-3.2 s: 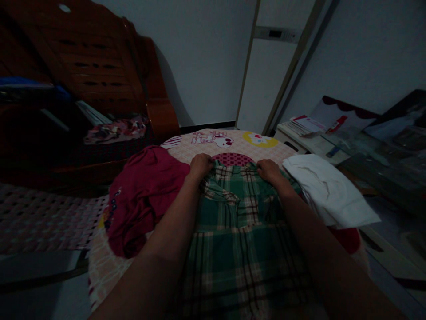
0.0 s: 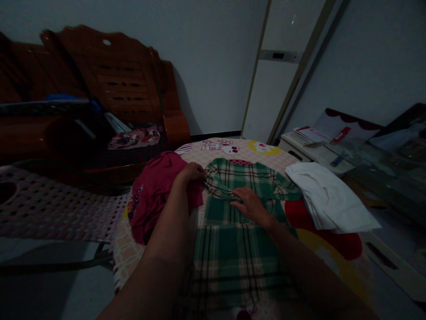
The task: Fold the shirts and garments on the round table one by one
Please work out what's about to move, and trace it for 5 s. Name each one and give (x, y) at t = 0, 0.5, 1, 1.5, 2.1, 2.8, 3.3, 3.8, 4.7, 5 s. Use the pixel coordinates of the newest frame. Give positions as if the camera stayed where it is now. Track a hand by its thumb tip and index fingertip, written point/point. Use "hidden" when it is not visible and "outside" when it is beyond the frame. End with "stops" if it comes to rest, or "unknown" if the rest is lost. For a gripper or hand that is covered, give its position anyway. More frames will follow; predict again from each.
left hand: (206, 178)/(205, 176) (202, 186)/(204, 183) (202, 183)/(201, 184) (210, 172)/(204, 170) (240, 180)/(244, 179) (211, 167)/(215, 164) (218, 155)/(223, 150) (217, 161)/(222, 157) (217, 157)/(216, 156) (226, 156)/(227, 155)
right hand: (231, 204)/(229, 195) (233, 200)/(231, 199) (233, 201)/(231, 201) (233, 199)/(229, 192) (242, 202)/(240, 200) (240, 202)/(237, 201) stops

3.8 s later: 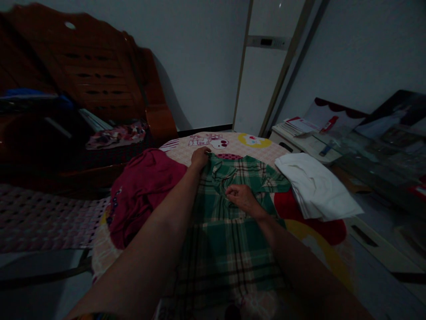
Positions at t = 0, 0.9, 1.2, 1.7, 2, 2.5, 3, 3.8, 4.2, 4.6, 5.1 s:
left hand: (205, 157)/(210, 152) (205, 153)/(205, 152) (214, 151)/(215, 150) (230, 168)/(234, 168) (234, 167)/(238, 166) (212, 163)/(219, 161) (212, 166)/(218, 162) (209, 164)/(213, 160) (205, 161)/(202, 161) (201, 161)/(199, 159) (220, 160)/(221, 154)
right hand: (228, 198)/(225, 197) (229, 198)/(225, 196) (230, 198)/(224, 197) (229, 198)/(224, 197) (229, 198)/(224, 197) (230, 201)/(225, 199) (241, 179)/(236, 180) (245, 171)/(246, 173) (236, 186)/(234, 188) (234, 198)/(233, 198) (267, 177)/(265, 178)

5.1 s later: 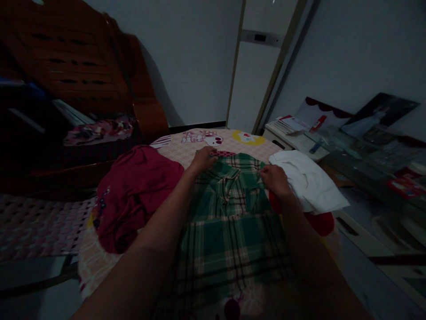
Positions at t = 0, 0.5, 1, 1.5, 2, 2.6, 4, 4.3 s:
left hand: (215, 158)/(216, 151) (233, 176)/(237, 168) (233, 176)/(237, 169) (250, 192)/(254, 183) (243, 191)/(240, 182) (236, 192)/(233, 188) (219, 163)/(222, 159) (220, 167)/(223, 163)
right hand: (262, 174)/(260, 176) (277, 181)/(276, 180) (274, 176)/(276, 176) (270, 156)/(273, 159) (264, 152)/(264, 152) (259, 158)/(255, 156) (251, 152)/(252, 154) (254, 151)/(250, 151)

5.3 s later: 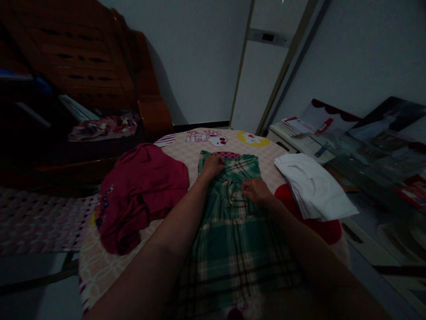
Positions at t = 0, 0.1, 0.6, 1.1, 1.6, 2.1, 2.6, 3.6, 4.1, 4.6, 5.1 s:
green plaid shirt: (233, 221) (233, 221) (233, 221) (235, 219) (236, 222) (236, 217) (237, 218) (236, 219) (237, 218) (238, 213) (233, 194)
left hand: (221, 168)/(224, 164) (221, 168)/(224, 164) (222, 166)/(222, 156) (219, 164)/(222, 161) (237, 287)/(236, 283) (218, 225)/(221, 216) (216, 228)/(221, 219) (221, 228)/(225, 222) (225, 228)/(224, 225) (224, 181)/(226, 178) (220, 157)/(221, 155)
right hand: (243, 191)/(242, 193) (243, 191)/(241, 194) (237, 183)/(235, 174) (256, 203)/(249, 198) (261, 271)/(256, 254) (265, 218)/(260, 209) (268, 226)/(264, 223) (257, 222)/(254, 219) (256, 227)/(252, 224) (260, 186)/(252, 181) (246, 161)/(242, 159)

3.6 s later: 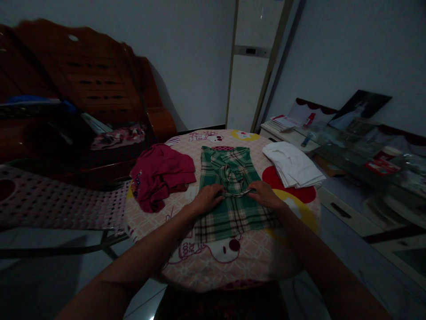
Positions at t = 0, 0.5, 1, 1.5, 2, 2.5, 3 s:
green plaid shirt: (232, 192) (233, 191) (233, 186) (229, 176) (227, 177) (229, 174) (228, 173)
left hand: (221, 198)/(224, 195) (224, 198)/(223, 197) (220, 162)/(222, 161) (216, 148)/(217, 147) (217, 159)/(219, 158) (203, 163)/(204, 156) (199, 165)/(200, 160)
right hand: (249, 194)/(246, 192) (248, 196)/(245, 195) (247, 164)/(242, 162) (238, 150)/(234, 149) (235, 158)/(233, 157) (253, 168)/(251, 165) (258, 185)/(256, 179)

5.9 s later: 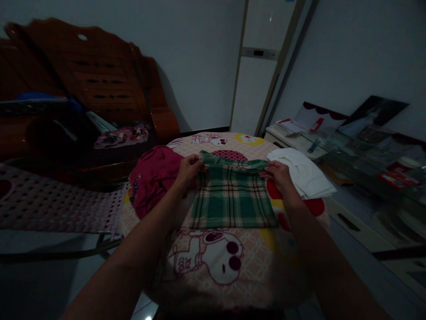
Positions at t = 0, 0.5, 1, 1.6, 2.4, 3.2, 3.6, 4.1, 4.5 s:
green plaid shirt: (233, 191) (233, 205) (233, 205) (233, 205) stops
left hand: (203, 161)/(202, 163) (200, 198)/(200, 198) (194, 192)/(194, 191) (201, 200)/(198, 197) (201, 184)/(199, 189) (199, 178)/(197, 180) (201, 180)/(200, 182) (206, 194)/(196, 198) (200, 193)/(193, 193)
right hand: (264, 169)/(267, 166) (270, 199)/(270, 200) (269, 198)/(268, 201) (270, 222)/(265, 221) (262, 187)/(262, 190) (267, 183)/(265, 182) (274, 182)/(271, 185) (264, 195)/(269, 199) (266, 193)/(272, 195)

